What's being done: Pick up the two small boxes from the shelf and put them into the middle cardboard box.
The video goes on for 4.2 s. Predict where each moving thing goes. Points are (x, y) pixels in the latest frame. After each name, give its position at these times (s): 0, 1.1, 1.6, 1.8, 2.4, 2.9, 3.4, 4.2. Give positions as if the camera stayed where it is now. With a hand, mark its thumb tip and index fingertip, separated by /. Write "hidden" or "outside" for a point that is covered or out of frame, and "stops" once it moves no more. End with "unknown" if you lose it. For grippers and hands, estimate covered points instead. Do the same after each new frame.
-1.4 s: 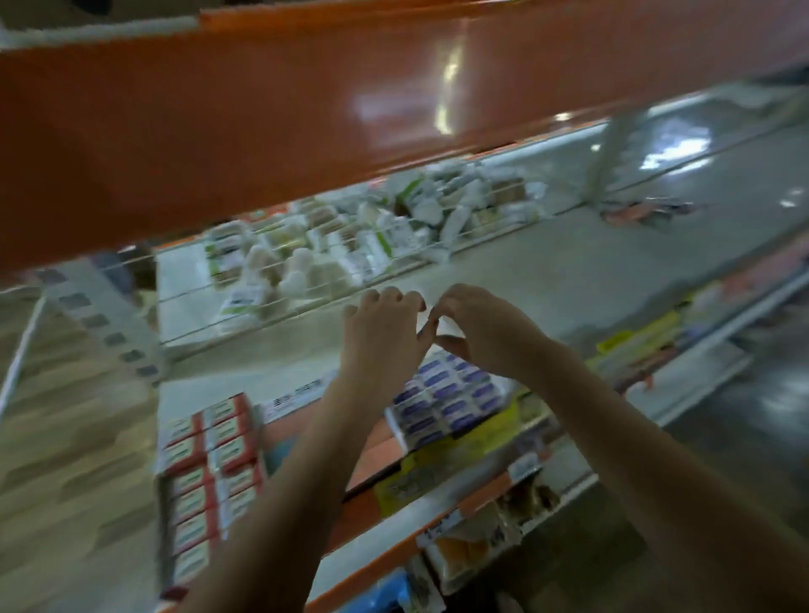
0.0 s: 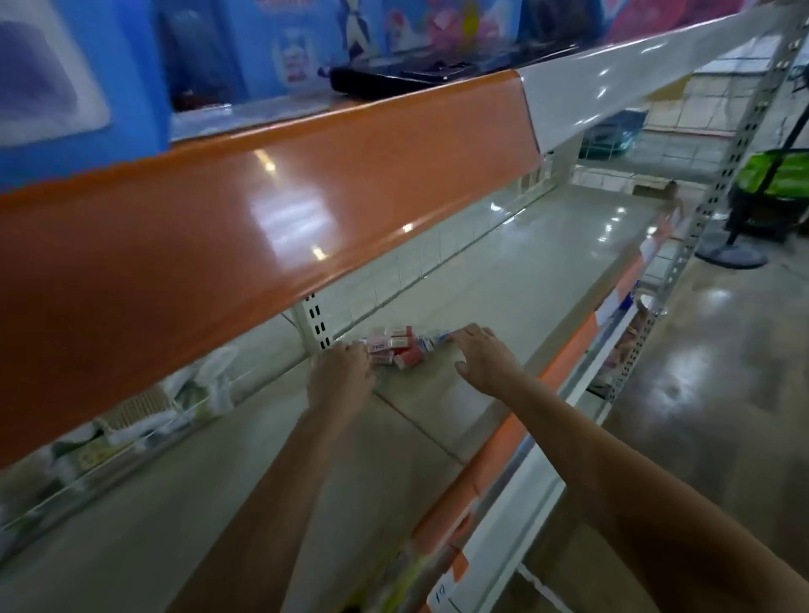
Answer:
orange eraser: hidden (342, 429) outside outside hidden hidden hidden hidden
blue and white boxed eraser: hidden (390, 390) outside outside outside outside outside hidden
left hand: (370, 362)/(362, 353) (359, 431)/(334, 406) outside outside unknown
right hand: (458, 358)/(451, 334) (394, 397)/(382, 382) outside outside outside outside outside unknown

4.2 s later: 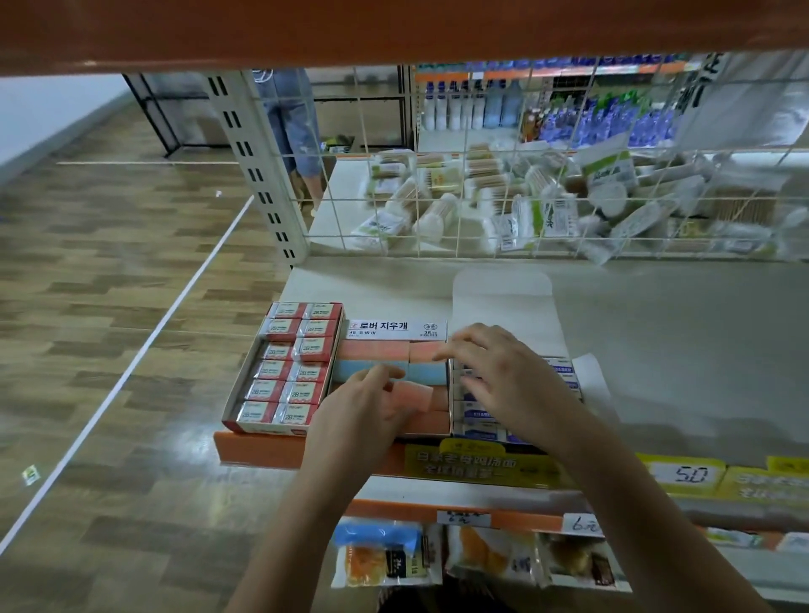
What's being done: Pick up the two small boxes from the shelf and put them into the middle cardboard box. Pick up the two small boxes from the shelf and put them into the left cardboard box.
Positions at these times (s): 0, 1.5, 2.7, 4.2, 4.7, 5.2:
red and white boxed eraser: hidden hidden hidden outside outside (333, 448)
red and white boxed eraser: hidden hidden hidden outside (685, 573) (389, 418)
left hand: (415, 395)/(402, 362) (579, 332)/(564, 301) outside outside outside (297, 443)/(321, 451)
right hand: (456, 373)/(433, 354) (589, 332)/(592, 303) outside outside (696, 541)/(703, 586) (406, 410)/(399, 422)

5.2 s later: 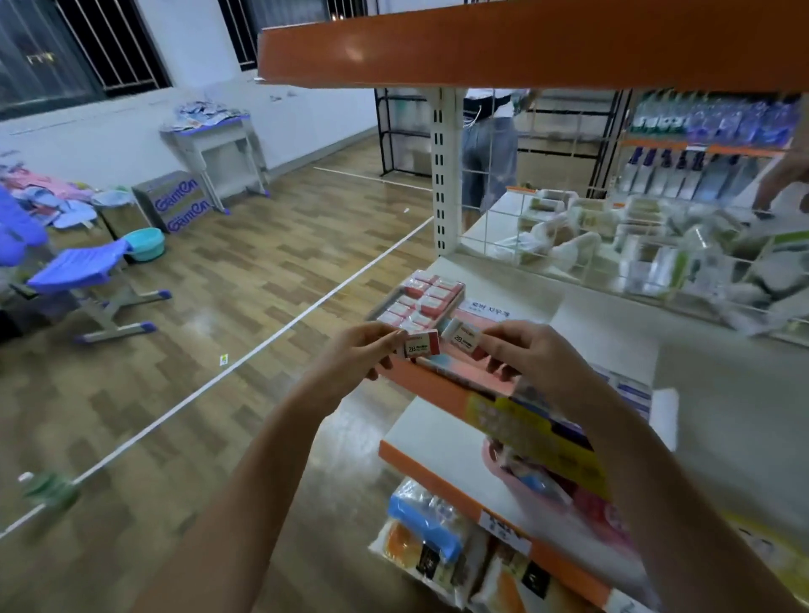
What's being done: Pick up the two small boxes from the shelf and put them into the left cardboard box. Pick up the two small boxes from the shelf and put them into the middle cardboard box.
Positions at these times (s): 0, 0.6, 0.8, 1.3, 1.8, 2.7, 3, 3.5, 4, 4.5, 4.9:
red and white boxed eraser: (421, 344) (404, 294) (409, 294) (406, 295) (406, 295) hidden hidden hidden hidden hidden hidden
red and white boxed eraser: (464, 337) (444, 291) (430, 295) (414, 309) (417, 312) hidden hidden hidden hidden hidden hidden
left hand: (402, 332)/(414, 339) (399, 285)/(399, 285) (403, 285)/(402, 284) (411, 294)/(413, 289) (407, 294)/(416, 290) (606, 362)/(626, 347) outside outside outside outside outside
right hand: (477, 339)/(470, 342) (455, 297)/(451, 296) (442, 299)/(436, 303) (425, 306)/(426, 305) (416, 314)/(430, 306) (622, 383)/(647, 366) outside outside outside outside outside

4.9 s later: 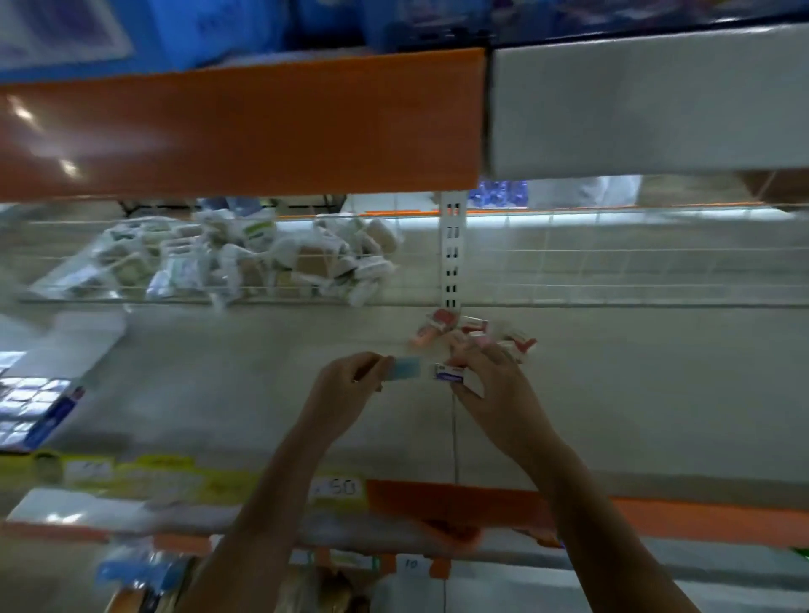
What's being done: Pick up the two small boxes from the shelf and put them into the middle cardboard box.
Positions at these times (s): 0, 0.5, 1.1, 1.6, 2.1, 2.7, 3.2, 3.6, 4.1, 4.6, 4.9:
light blue eraser: (402, 368) (140, 430) outside outside outside outside outside outside hidden hidden hidden
blue and white boxed eraser: (449, 373) (187, 421) outside outside outside hidden hidden hidden hidden hidden hidden
left hand: (388, 359)/(393, 373) (121, 416)/(126, 440) outside outside outside outside outside outside (8, 360)/(44, 339) (265, 463)/(299, 427) (373, 400)/(390, 378)
right hand: (452, 379)/(447, 359) (209, 429)/(197, 408) outside outside outside outside outside outside (23, 376)/(54, 349) (265, 486)/(307, 458) (396, 469)/(428, 443)

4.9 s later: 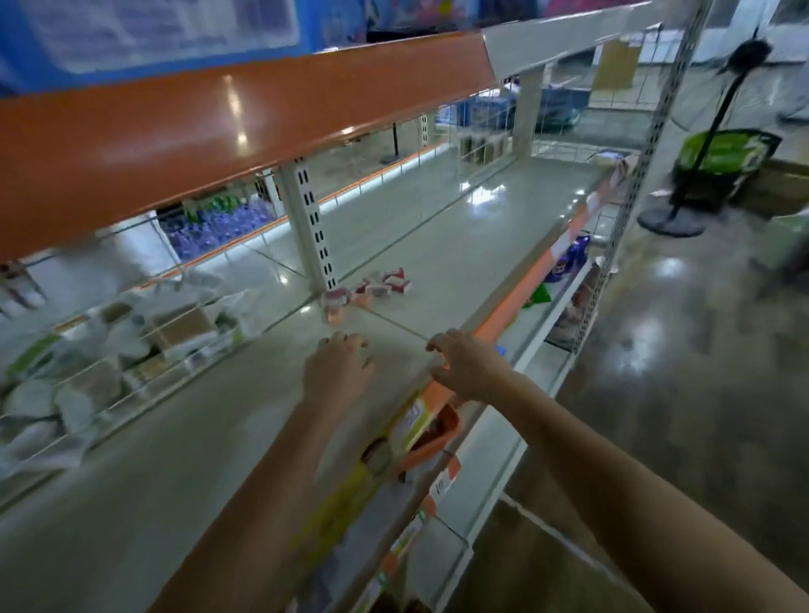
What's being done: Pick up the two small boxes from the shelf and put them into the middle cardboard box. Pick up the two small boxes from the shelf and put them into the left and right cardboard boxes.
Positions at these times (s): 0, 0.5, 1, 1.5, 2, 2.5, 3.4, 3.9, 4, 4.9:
orange eraser: (334, 315) (334, 315) (350, 320) (315, 390) outside outside hidden hidden hidden outside
red and white boxed eraser: hidden (397, 281) (402, 285) (352, 345) outside outside hidden hidden hidden hidden
left hand: (371, 354)/(363, 337) (342, 307)/(328, 314) (358, 312)/(348, 310) (294, 392)/(319, 392) outside unknown
right hand: (431, 365)/(427, 342) (397, 288)/(409, 273) (408, 289)/(405, 279) (361, 352)/(347, 333) outside outside unknown

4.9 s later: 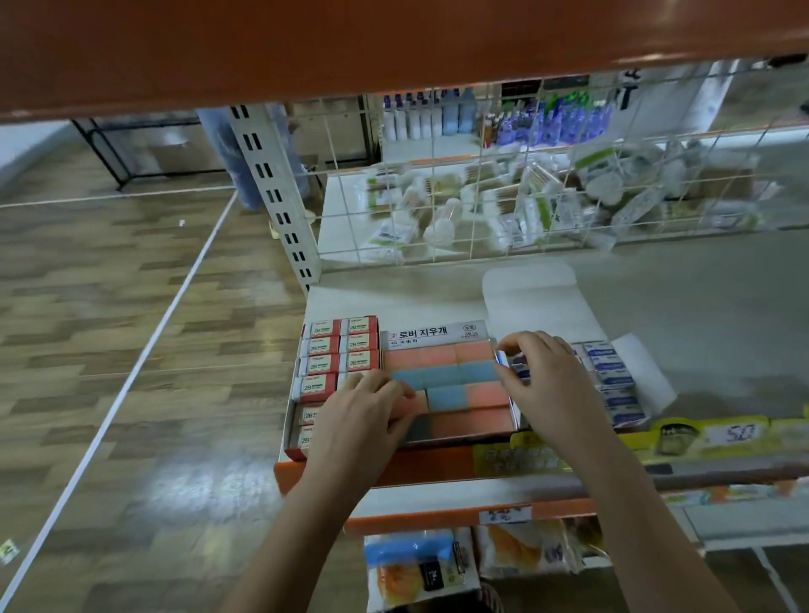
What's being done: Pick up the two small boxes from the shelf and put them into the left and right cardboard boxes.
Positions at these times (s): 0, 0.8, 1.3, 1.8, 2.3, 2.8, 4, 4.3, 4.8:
orange eraser: (410, 403) hidden hidden hidden hidden hidden (560, 459) hidden hidden
blue and white boxed eraser: hidden hidden hidden hidden outside outside (691, 506) (504, 428) (304, 398)
red and white boxed eraser: outside outside outside outside outside outside (653, 432) (495, 374) (365, 382)
left hand: (423, 402)/(416, 383) (762, 368)/(749, 335) outside outside outside outside (654, 498)/(615, 468) (477, 440)/(466, 411) (288, 406)/(289, 386)
right hand: (497, 359)/(497, 344) (739, 376)/(747, 337) outside outside outside outside (667, 407)/(701, 448) (506, 358)/(511, 379) (366, 366)/(357, 364)

